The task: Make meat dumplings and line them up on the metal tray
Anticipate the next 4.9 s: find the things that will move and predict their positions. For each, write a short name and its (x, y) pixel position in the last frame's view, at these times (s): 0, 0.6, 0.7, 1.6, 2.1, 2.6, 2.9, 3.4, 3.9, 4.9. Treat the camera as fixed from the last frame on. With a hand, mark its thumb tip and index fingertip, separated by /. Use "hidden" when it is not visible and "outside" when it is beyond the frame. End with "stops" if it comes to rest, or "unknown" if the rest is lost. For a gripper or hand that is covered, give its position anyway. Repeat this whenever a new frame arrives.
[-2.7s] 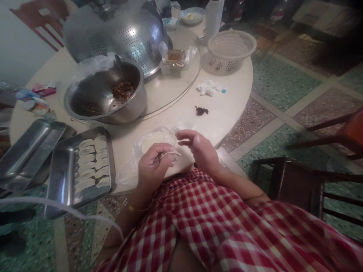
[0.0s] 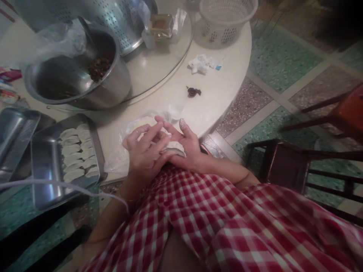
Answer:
folded dumpling: (176, 148) (174, 149) (174, 149) (173, 148) (173, 146) (172, 146) (172, 146) (171, 147) (170, 149) (167, 152)
left hand: (171, 149)/(171, 140) (166, 148)/(167, 141) (165, 148)/(168, 144) (164, 149)/(164, 139) (164, 148)/(161, 142) (162, 148)/(160, 146) (163, 149)/(159, 148) (161, 150)/(159, 147) (161, 152)/(162, 146) (158, 155)/(156, 150)
right hand: (178, 120)/(155, 118) (179, 121)/(156, 117) (179, 121)/(156, 118) (181, 121)/(158, 118) (182, 117)/(161, 113) (181, 118)/(161, 114) (181, 118)/(160, 114) (178, 121)/(158, 117) (173, 123)/(155, 120) (168, 125)/(148, 124)

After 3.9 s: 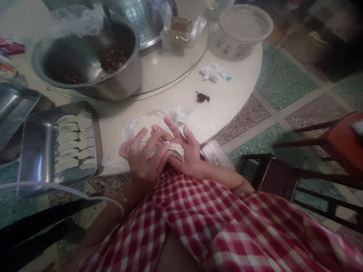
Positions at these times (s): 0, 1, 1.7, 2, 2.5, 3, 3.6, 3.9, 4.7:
folded dumpling: (176, 151) (172, 153) (130, 133) (45, 129) outside outside outside outside outside
left hand: (166, 153)/(169, 147) (162, 155)/(161, 149) (102, 157)/(98, 147) outside/(10, 183) outside outside (2, 255)/(13, 238) (2, 247)/(3, 236) unknown
right hand: (182, 125)/(165, 119) (176, 127)/(156, 122) (134, 105)/(112, 102) (36, 92)/(6, 92) outside outside outside outside unknown

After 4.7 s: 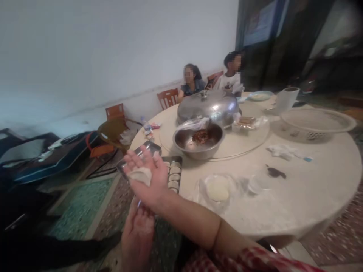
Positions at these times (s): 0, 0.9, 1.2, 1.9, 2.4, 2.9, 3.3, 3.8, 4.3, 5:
folded dumpling: (141, 176) (135, 183) (132, 185) (129, 195) (148, 216) (177, 217) (191, 216) (186, 223) (182, 221) (166, 212)
right hand: (154, 153)/(141, 145) (143, 156)/(127, 156) (140, 159)/(125, 164) (134, 167)/(116, 172) (150, 184)/(132, 187) (172, 186)/(157, 189) (183, 184)/(170, 188) (181, 195)/(168, 199) (181, 192)/(167, 195) (187, 183)/(174, 187)

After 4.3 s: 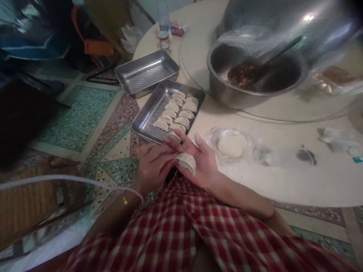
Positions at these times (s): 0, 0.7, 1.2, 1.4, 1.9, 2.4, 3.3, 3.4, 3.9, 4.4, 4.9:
folded dumpling: (187, 162) (171, 147) (162, 135) (159, 132) stops
left hand: (174, 158)/(176, 158) (165, 146)/(167, 146) unknown
right hand: (192, 134)/(175, 130) (205, 128)/(186, 126) (238, 121)/(215, 114) (239, 120)/(216, 114) (238, 121)/(218, 116) (233, 122)/(214, 118) (232, 121)/(213, 119) (231, 121)/(213, 120) (233, 124)/(215, 119) outside (294, 171)/(289, 163)

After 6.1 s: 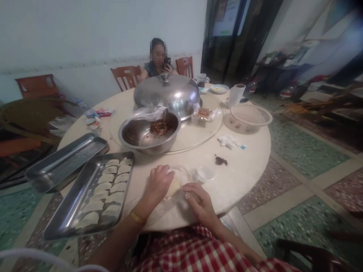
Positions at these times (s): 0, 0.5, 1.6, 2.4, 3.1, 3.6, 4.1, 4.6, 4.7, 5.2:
round dumpling wrapper: (172, 184) (172, 184) (171, 185) (169, 187) (165, 165) (166, 157) (158, 160) (156, 160) stops
metal spoon: (165, 116) (165, 116) (165, 116) (165, 116) (165, 116) (167, 116) (154, 119) (152, 122) (151, 123) (149, 127)
left hand: (171, 176)/(173, 176) (171, 177)/(173, 175) (169, 178)/(169, 177) (150, 172)/(160, 169) (150, 160)/(162, 151) (153, 153)/(163, 144) (146, 158)/(156, 151) stops
right hand: (187, 194)/(181, 191) (186, 194)/(181, 191) (179, 183)/(175, 180) (171, 186)/(172, 190) (168, 154)/(170, 157) (170, 111)/(170, 114) (148, 117)/(149, 121) (143, 118)/(146, 121) (144, 117)/(146, 121) (143, 123)/(147, 126)

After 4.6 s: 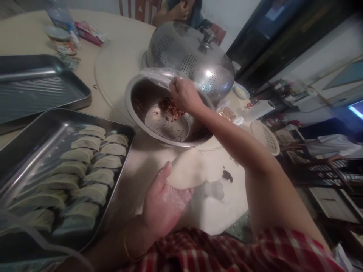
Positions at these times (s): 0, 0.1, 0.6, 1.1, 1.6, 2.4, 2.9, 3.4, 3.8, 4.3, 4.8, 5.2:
metal spoon: (172, 96) (171, 96) (166, 100) (169, 101) (172, 102) (165, 102) (159, 108) (159, 120) (162, 116) (224, 155) (222, 170) (222, 180)
scoop of meat filling: hidden hidden hidden hidden hidden (154, 110) (150, 110) (148, 122) (143, 117) (194, 155) (190, 169) (190, 169)
left hand: (171, 158)/(188, 154) (171, 159)/(188, 155) (172, 159)/(191, 157) (173, 160)/(189, 154) (173, 160)/(190, 155) (173, 160)/(190, 154) (174, 160)/(193, 155) (174, 160)/(191, 154) (167, 158)/(186, 150) (162, 155)/(184, 147) (169, 156)/(192, 153) (172, 155)/(192, 150)
right hand: (166, 84)/(169, 92) (169, 84)/(169, 92) (163, 91)/(166, 98) unknown

